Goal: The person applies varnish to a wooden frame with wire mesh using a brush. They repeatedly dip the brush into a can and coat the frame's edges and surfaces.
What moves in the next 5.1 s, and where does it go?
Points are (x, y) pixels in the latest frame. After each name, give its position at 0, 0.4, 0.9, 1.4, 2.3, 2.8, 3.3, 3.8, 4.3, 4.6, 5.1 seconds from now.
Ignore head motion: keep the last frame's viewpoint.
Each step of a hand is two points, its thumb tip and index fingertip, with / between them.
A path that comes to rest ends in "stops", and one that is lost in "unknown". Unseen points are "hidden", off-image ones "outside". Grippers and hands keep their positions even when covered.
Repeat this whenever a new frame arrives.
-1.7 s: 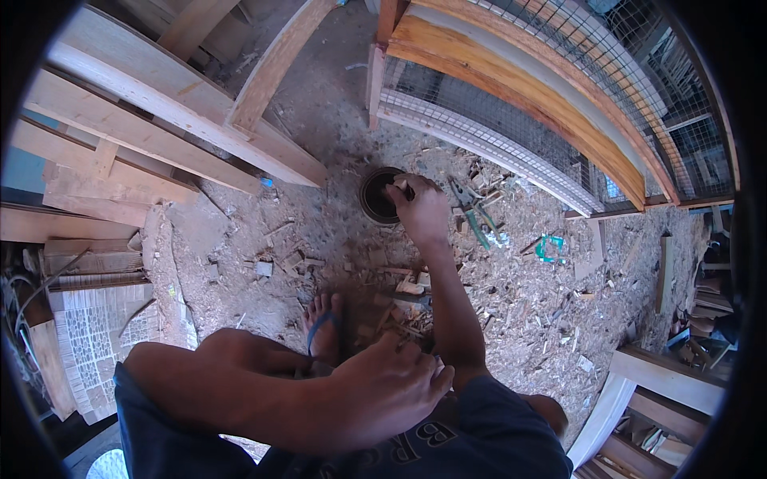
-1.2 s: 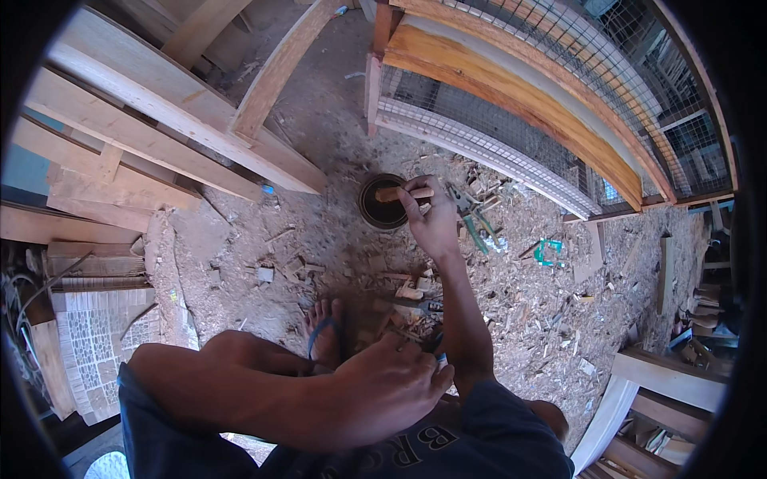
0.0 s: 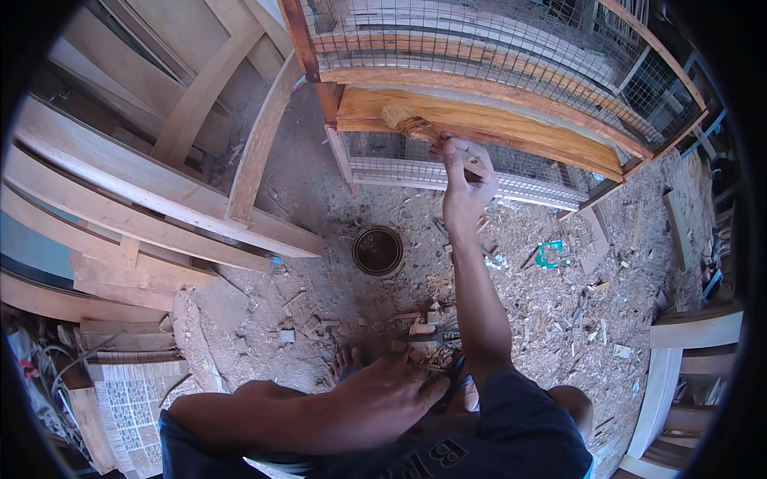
wooden-handled paintbrush: (424, 132) (407, 104) (470, 110) (517, 118) (603, 147) (602, 150) (494, 106) (573, 135) (594, 146) (464, 96) (340, 93)
left hand: (410, 411)/(439, 376) (400, 414)/(426, 380) (405, 415)/(435, 381) (393, 419)/(427, 379) (415, 405)/(455, 369) (414, 397)/(447, 361) (414, 407)/(450, 367) (410, 410)/(448, 369) (415, 411)/(451, 369) (414, 413)/(452, 370) (400, 426)/(428, 382)
right hand: (443, 149)/(446, 142) (402, 102)/(410, 96) (467, 107)/(473, 107) (519, 118)/(524, 119) (605, 142)/(607, 147) (602, 142)/(610, 148) (493, 101)/(504, 103) (576, 124)/(580, 124) (596, 132)/(601, 135) (467, 97)/(474, 96) (343, 92)/(346, 93)

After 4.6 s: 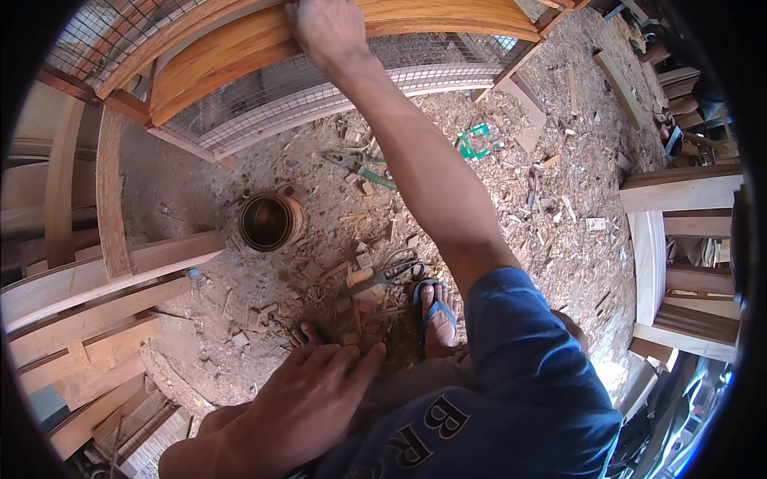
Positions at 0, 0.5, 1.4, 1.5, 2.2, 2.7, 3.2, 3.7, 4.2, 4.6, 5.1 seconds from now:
wooden-handled paintbrush: (291, 8) (151, 86) (196, 59) (280, 16) (272, 69) (560, 69) (505, 118) (582, 50) (494, 107) (530, 77) (503, 114)
left hand: (357, 408)/(379, 347) (351, 425)/(358, 368) (342, 428)/(358, 382) (339, 426)/(357, 381) (345, 405)/(368, 348) (356, 369)/(357, 312) (369, 361)/(367, 299) (367, 360)/(368, 300) (361, 356)/(359, 297) (361, 357)/(361, 296) unknown
right hand: (294, 8)/(305, 3) (151, 84)/(158, 81) (204, 60)/(214, 47) (283, 22)/(294, 12) (295, 81)/(295, 71) (553, 89)/(551, 85) (505, 123)/(504, 123) (575, 70)/(580, 68) (504, 122)/(509, 121) (536, 89)/(538, 86) (513, 122)/(515, 120)

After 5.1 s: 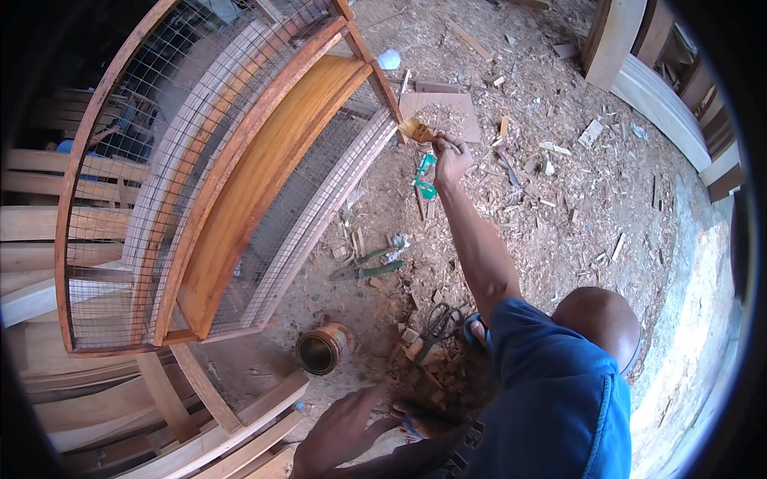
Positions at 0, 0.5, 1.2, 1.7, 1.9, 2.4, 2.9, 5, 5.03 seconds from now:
wooden-handled paintbrush: (427, 135) (405, 62) (413, 108) (409, 112) (409, 152) (408, 101) (413, 137) (408, 112) (409, 110)
right hand: (439, 134)/(440, 130) (425, 80)/(428, 75) (422, 127)/(422, 123) (423, 132)/(421, 129) (422, 150)/(419, 148) (431, 113)/(433, 110) (436, 138)/(437, 136) (406, 120)/(411, 119) (406, 114)/(411, 113)

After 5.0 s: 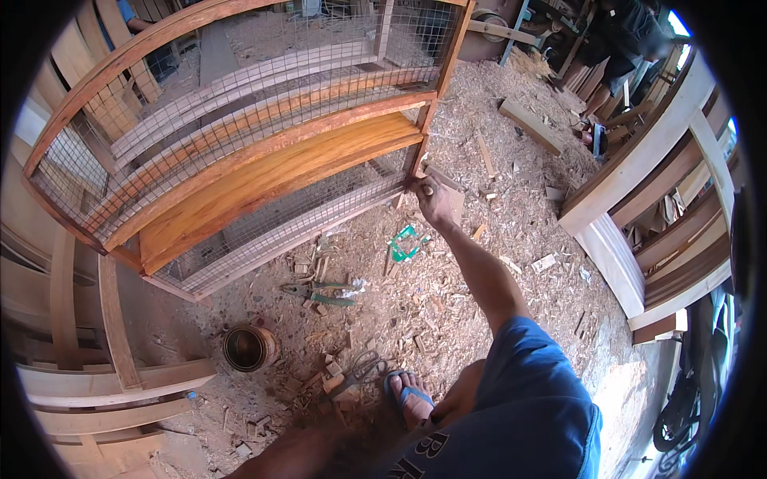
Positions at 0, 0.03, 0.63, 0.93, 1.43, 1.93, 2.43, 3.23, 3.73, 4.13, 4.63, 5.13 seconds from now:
wooden-handled paintbrush: (419, 182) (421, 181) (408, 198) (424, 160) (422, 132) (423, 123) (425, 123) (434, 123) (431, 133) (433, 168) (406, 207) (413, 168)
left hand: (346, 454)/(347, 441) (346, 454)/(347, 441) (340, 456)/(354, 421) (348, 460)/(354, 423) (342, 444)/(349, 422) (345, 458)/(350, 427) (349, 463)/(347, 422) (350, 464)/(349, 425) (345, 460)/(344, 421) (333, 456)/(343, 416) (341, 456)/(349, 420) (347, 458)/(352, 416)
right hand: (415, 187)/(418, 188) (419, 182)/(422, 184) (402, 210)/(411, 202) (416, 174)/(423, 173) (407, 146)/(418, 145) (414, 129)/(422, 132) (424, 139)/(421, 131) (433, 141)/(427, 127) (434, 154)/(427, 145) (431, 178)/(426, 171) (404, 218)/(404, 215) (399, 199)/(397, 192)

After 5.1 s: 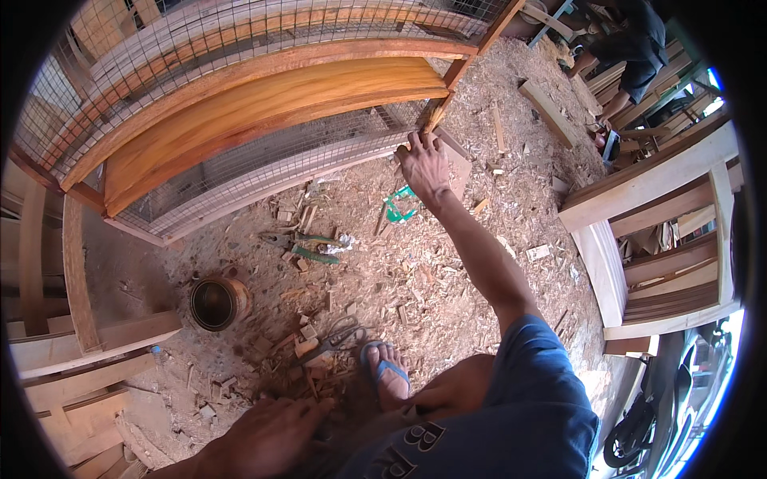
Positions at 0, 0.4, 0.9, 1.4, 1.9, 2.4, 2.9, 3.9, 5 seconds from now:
wooden-handled paintbrush: (428, 128) (407, 154) (421, 131) (416, 133) (420, 137) (393, 172) (347, 213) (310, 285) (217, 303)
left hand: (323, 451)/(329, 403) (322, 453)/(326, 405) (321, 453)/(327, 406) (320, 457)/(321, 409) (323, 461)/(321, 410) (321, 420)/(320, 397) (290, 384)/(292, 375) (318, 447)/(321, 419) (286, 354)/(276, 348)
right hand: (406, 159)/(404, 151) (390, 164)/(395, 162) (397, 165)/(399, 161) (400, 133)/(405, 133) (396, 154)/(402, 153) (376, 178)/(385, 171) (334, 223)/(344, 213) (303, 296)/(310, 279) (213, 307)/(217, 290)

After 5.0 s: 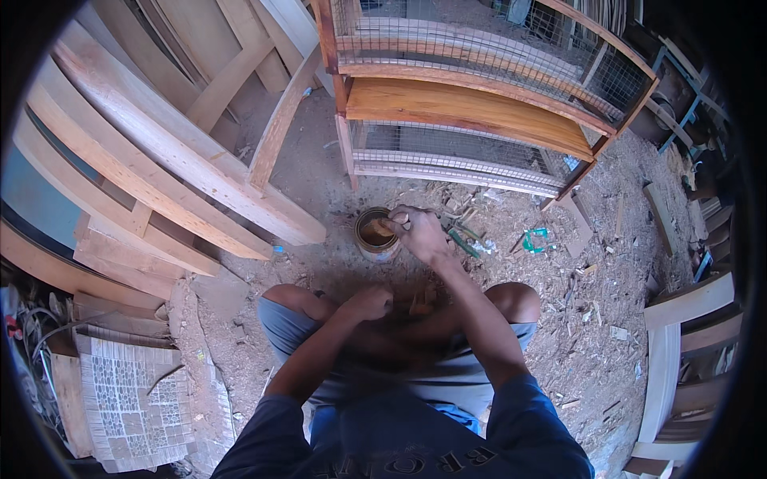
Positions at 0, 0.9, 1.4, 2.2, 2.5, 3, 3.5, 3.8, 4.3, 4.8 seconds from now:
wooden-handled paintbrush: (388, 225) (396, 242) (399, 244) (412, 254) (423, 242) (438, 257) (444, 265) (403, 199) (358, 167) (348, 121)
open varnish can: (378, 235) (378, 235) (382, 233) (382, 234) (392, 245) (390, 248) (392, 261) stops
left hand: (400, 307)/(392, 301) (347, 221)/(350, 210) (389, 260)/(355, 208) (392, 256)/(359, 208) (398, 267)/(370, 216) (396, 272)/(371, 221) (385, 285)/(369, 231) (354, 268)/(341, 233) (351, 240)/(333, 213) (351, 238)/(335, 216)
right hand: (386, 224)/(393, 217) (405, 256)/(406, 248) (405, 262)/(408, 256) (424, 264)/(427, 263) (434, 246)/(440, 245) (450, 254)/(454, 257) (467, 261)/(458, 262) (407, 225)/(406, 215) (355, 194)/(347, 189) (346, 156)/(343, 150)

